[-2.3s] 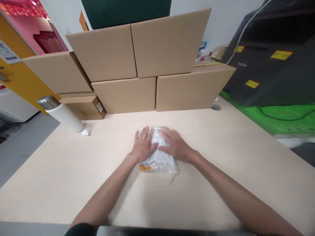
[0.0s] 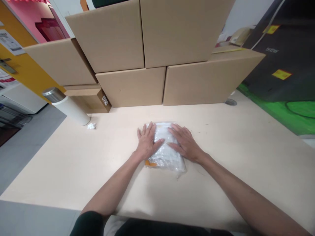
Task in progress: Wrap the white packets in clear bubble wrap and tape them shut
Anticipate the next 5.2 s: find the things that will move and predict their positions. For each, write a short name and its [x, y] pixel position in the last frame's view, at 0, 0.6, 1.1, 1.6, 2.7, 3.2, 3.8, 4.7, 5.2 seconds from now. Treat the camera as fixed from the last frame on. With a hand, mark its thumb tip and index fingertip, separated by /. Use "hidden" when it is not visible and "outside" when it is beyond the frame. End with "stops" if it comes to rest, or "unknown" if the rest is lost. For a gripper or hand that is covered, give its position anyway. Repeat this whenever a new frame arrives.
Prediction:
clear bubble wrap sheet: [164, 148] [164, 148] [164, 148] [166, 148] [149, 138] [148, 132] [162, 145] [154, 146] [157, 144]
white packets with gold dots: [163, 142] [163, 142] [163, 142] [165, 142] [146, 138] [139, 145] [141, 149] [145, 149] [147, 149]
right hand: [169, 143]/[166, 129] [169, 144]/[166, 131] [168, 144]/[166, 130] [181, 128]/[180, 124] [150, 126]/[150, 114] [176, 108]/[172, 101] [185, 116]/[191, 107] [187, 132]/[192, 123] [186, 135]/[192, 126]

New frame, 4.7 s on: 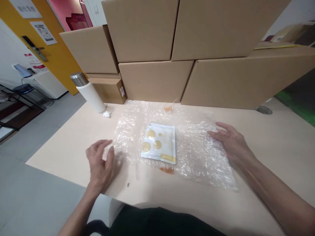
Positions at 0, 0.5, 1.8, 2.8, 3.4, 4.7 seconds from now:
clear bubble wrap sheet: [170, 141] [172, 141] [170, 140] [171, 132] [176, 135] [196, 139]
white packets with gold dots: [159, 143] [161, 144] [132, 137] [156, 134] [158, 138] [194, 140]
left hand: [115, 148]/[112, 141] [148, 143]/[144, 148] [120, 138]/[117, 137] [164, 139]/[165, 137] [152, 136]/[144, 126] [209, 154]/[210, 139]
right hand: [208, 133]/[215, 124] [207, 135]/[214, 127] [198, 127]/[201, 118] [158, 130]/[152, 134] [162, 136]/[164, 144] [197, 123]/[201, 124]

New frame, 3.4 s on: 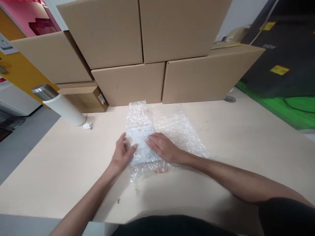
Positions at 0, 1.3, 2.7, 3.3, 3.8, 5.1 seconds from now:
clear bubble wrap sheet: [160, 138] [179, 137] [148, 141] stops
white packets with gold dots: [143, 144] [177, 138] [145, 137] [144, 135] stops
left hand: [137, 143]/[128, 133] [192, 150]/[191, 135] unknown
right hand: [146, 142]/[150, 149] [177, 123]/[181, 122] [141, 139]/[141, 124] [142, 140]/[143, 120] [144, 140]/[148, 118] [149, 148]/[147, 126]

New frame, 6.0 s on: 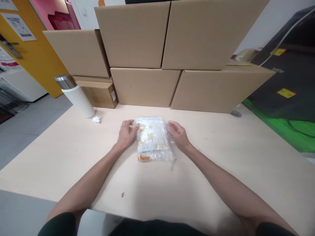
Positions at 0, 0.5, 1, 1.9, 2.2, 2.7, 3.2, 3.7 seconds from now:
clear bubble wrap sheet: [153, 139] [154, 141] [156, 143] [157, 144] [156, 144] [153, 141] [164, 150] [159, 143]
white packets with gold dots: [152, 135] [152, 137] [154, 139] [155, 141] [155, 141] [154, 147] [159, 152] [142, 150]
left hand: [139, 126]/[135, 121] [141, 126]/[136, 127] [143, 126]/[137, 130] [144, 127]/[142, 129] [142, 123]/[142, 128] [140, 123]/[136, 113] [164, 157]/[165, 131] [141, 145]/[138, 131]
right hand: [166, 126]/[166, 122] [165, 127]/[164, 124] [166, 127]/[166, 122] [166, 127]/[166, 123] [166, 127]/[166, 122] [165, 126]/[162, 127] [160, 134]/[164, 136] [166, 131]/[171, 135]

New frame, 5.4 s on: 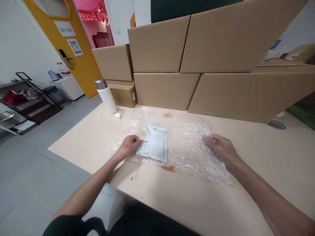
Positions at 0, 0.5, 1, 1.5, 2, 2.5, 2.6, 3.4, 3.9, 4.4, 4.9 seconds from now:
clear bubble wrap sheet: [171, 141] [173, 143] [171, 140] [169, 138] [176, 137] [186, 135] [190, 135] [196, 140] [188, 159] [168, 143] [167, 145]
white packets with gold dots: [153, 143] [134, 140] [133, 139] [153, 137] [159, 142] [177, 141] [188, 142] [193, 145] [184, 154] [167, 140] [165, 141]
left hand: [143, 140]/[138, 145] [125, 139]/[120, 141] [125, 139]/[121, 138] [155, 130]/[153, 136] [155, 140]/[155, 132] [172, 133]/[174, 129] [191, 143]/[195, 134] [202, 150]/[204, 137] [167, 130]/[172, 128] unknown
right hand: [202, 137]/[208, 143] [205, 140]/[214, 146] [144, 142]/[142, 136] [154, 131]/[146, 137] [163, 140]/[164, 144] [181, 136]/[174, 138] [195, 140]/[189, 139] [198, 129]/[202, 129] [190, 130]/[188, 129] [167, 131]/[166, 122] [168, 156]/[166, 127]

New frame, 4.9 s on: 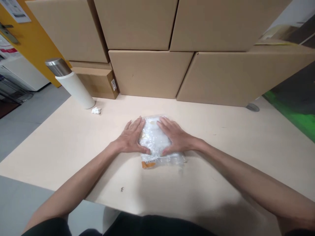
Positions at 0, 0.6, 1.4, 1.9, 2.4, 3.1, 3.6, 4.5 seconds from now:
clear bubble wrap sheet: [157, 143] [158, 141] [163, 144] [137, 124] [146, 150] [140, 143] [150, 144] [152, 142]
white packets with gold dots: [155, 138] [155, 137] [161, 138] [124, 132] [118, 145] [126, 148] [139, 148] [111, 140]
left hand: [150, 153]/[147, 120] [151, 152]/[146, 120] [154, 148]/[158, 134] [122, 138]/[124, 130] [105, 154]/[65, 148] [79, 157]/[71, 152] [119, 152]/[121, 154] [94, 141]/[93, 145]
right hand: [160, 155]/[155, 122] [159, 154]/[158, 123] [175, 131]/[176, 125] [197, 119]/[192, 118] [184, 127]/[182, 120] [170, 143]/[172, 134] [183, 144]/[186, 134] [184, 144]/[188, 133]

